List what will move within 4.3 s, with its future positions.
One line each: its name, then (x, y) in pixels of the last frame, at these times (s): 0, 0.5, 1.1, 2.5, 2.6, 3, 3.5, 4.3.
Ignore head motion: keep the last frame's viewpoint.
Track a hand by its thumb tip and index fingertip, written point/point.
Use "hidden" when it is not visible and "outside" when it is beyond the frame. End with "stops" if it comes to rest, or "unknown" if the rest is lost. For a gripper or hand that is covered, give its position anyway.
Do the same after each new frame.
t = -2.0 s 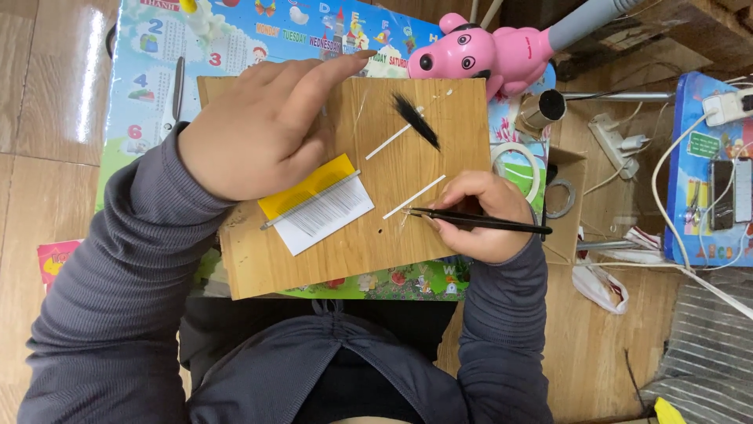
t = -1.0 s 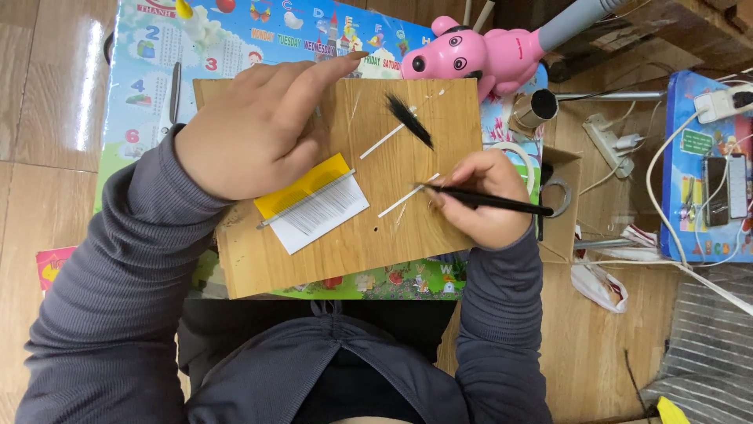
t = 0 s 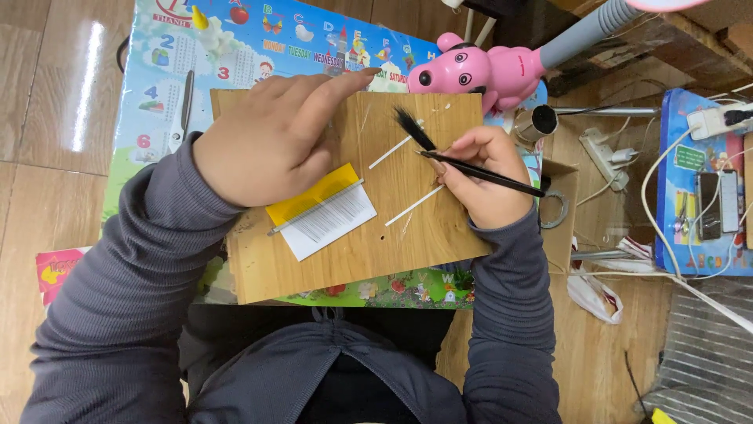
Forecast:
black tweezers: (480, 173) (478, 222) (472, 237) (486, 220) (488, 216) (481, 330) (432, 354) (546, 211)
left hand: (322, 142)/(363, 78) (323, 141)/(360, 80) (324, 139)/(360, 80) (403, 286)/(419, 200) (405, 274)/(413, 199) (423, 350)/(436, 306) (376, 346)/(376, 338) (332, 327)/(305, 328)
right hand: (438, 163)/(459, 150) (430, 213)/(448, 200) (428, 224)/(444, 207) (442, 213)/(458, 209) (444, 210)/(462, 206) (434, 325)/(452, 323) (398, 365)/(413, 345) (522, 201)/(537, 200)

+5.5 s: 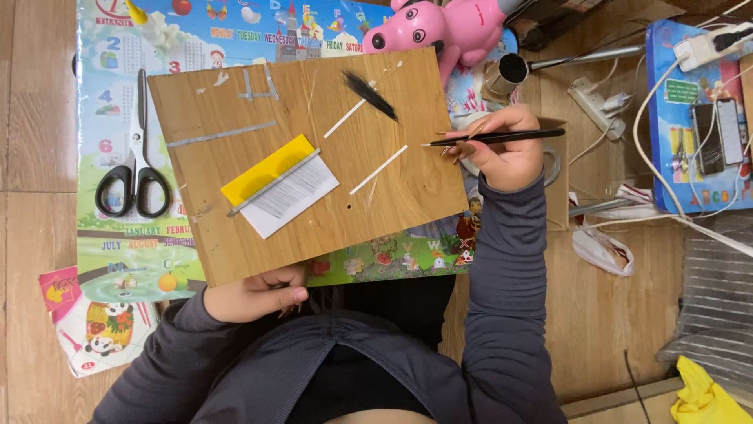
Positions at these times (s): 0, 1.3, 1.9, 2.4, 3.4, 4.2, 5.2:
black tweezers: (494, 138) (462, 200) (441, 187) (440, 190) (447, 193) (446, 203) (433, 186)
left hand: (309, 287)/(292, 307) (274, 68)/(276, 58) (283, 76)/(275, 59) (287, 79)/(279, 60) (287, 83)/(276, 60) stops
right hand: (464, 142)/(482, 132) (444, 177)/(455, 177) (407, 174)/(419, 164) (405, 186)/(418, 176) (414, 187)/(429, 177) (414, 200)/(433, 185) (396, 181)/(417, 170)

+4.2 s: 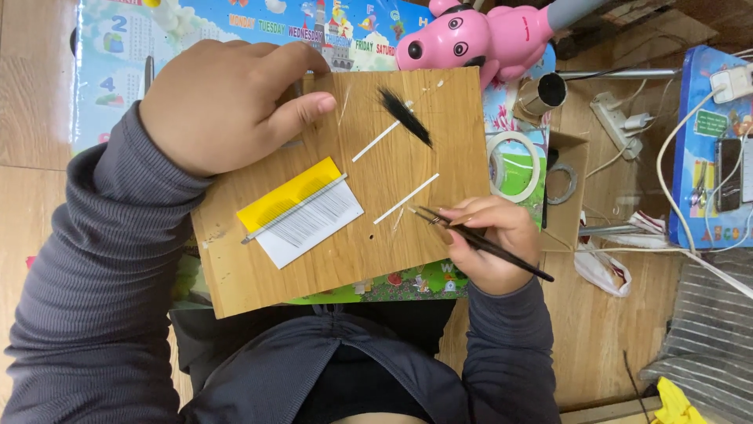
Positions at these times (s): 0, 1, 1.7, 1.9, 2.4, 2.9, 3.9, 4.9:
black tweezers: (481, 244) (469, 224) (473, 242) (468, 246) (475, 241) (471, 239) (478, 244) (436, 286)
right hand: (446, 235)/(469, 222) (429, 213)/(454, 205) (440, 229)/(461, 217) (433, 231)/(451, 221) (435, 229)/(464, 223) (433, 226)/(460, 220) (439, 230)/(469, 225) (402, 281)/(415, 270)

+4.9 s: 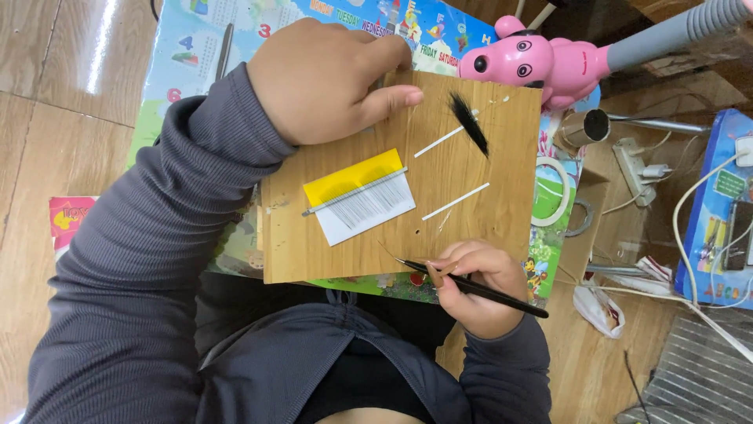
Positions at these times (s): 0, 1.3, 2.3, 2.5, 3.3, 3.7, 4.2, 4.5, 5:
black tweezers: (474, 287) (499, 204) (515, 252) (509, 251) (517, 244) (516, 245) (517, 245) (537, 238) (588, 170)
left hand: (415, 94)/(396, 67) (413, 97)/(391, 69) (410, 95)/(394, 64) (408, 93)/(394, 61) (406, 95)/(393, 61) (406, 97)/(393, 63) (430, 306)/(441, 223) (437, 302)/(439, 220) (463, 118)/(448, 103)
right hand: (440, 277)/(456, 269) (461, 179)/(490, 173) (470, 242)/(505, 218) (467, 243)/(497, 219) (477, 224)/(509, 210) (481, 229)/(504, 214) (479, 225)/(506, 211) (502, 216)/(531, 210) (544, 164)/(564, 150)

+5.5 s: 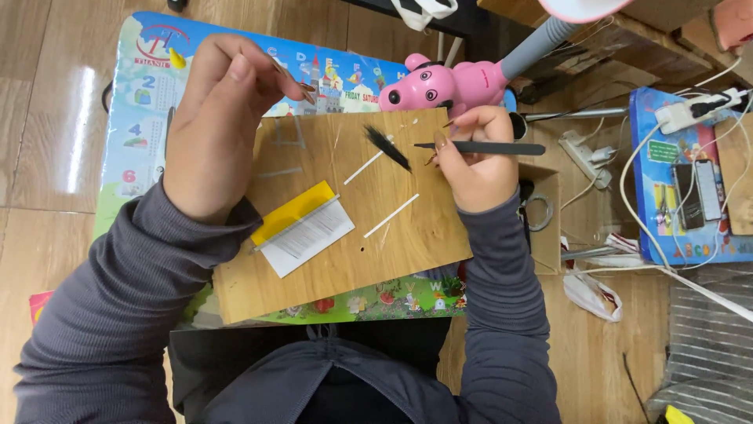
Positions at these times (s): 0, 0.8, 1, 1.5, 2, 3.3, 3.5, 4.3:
black tweezers: (482, 147) (471, 143) (475, 143) (499, 188) (484, 227) (450, 210) (449, 211) (454, 226)
left hand: (244, 64)/(267, 69) (252, 67)/(274, 71) (249, 69)/(274, 72) (277, 87)/(283, 86) (343, 158)/(339, 169) (328, 147)/(327, 152) stops
right hand: (442, 135)/(461, 126) (434, 134)/(455, 125) (435, 131)/(460, 128) (472, 179)/(511, 171) (431, 226)/(468, 205) (410, 214)/(432, 193) (410, 213)/(432, 192) (413, 226)/(433, 200)

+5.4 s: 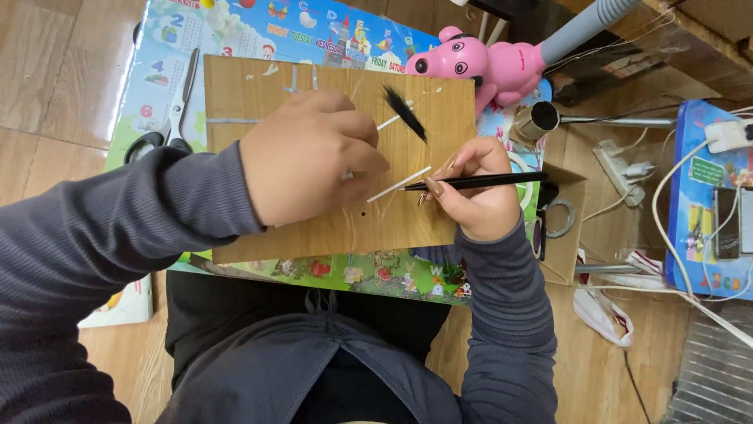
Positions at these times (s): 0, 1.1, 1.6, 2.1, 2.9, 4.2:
black tweezers: (474, 181) (502, 155) (486, 180) (480, 202) (464, 200) (453, 222)
left hand: (374, 185)/(379, 173) (422, 180)/(417, 195) (388, 153)/(370, 152) unknown
right hand: (431, 181)/(457, 167) (474, 139)/(496, 125) (445, 179)/(467, 149) (432, 200)/(455, 169) (421, 189)/(446, 177) (412, 208)/(434, 193)

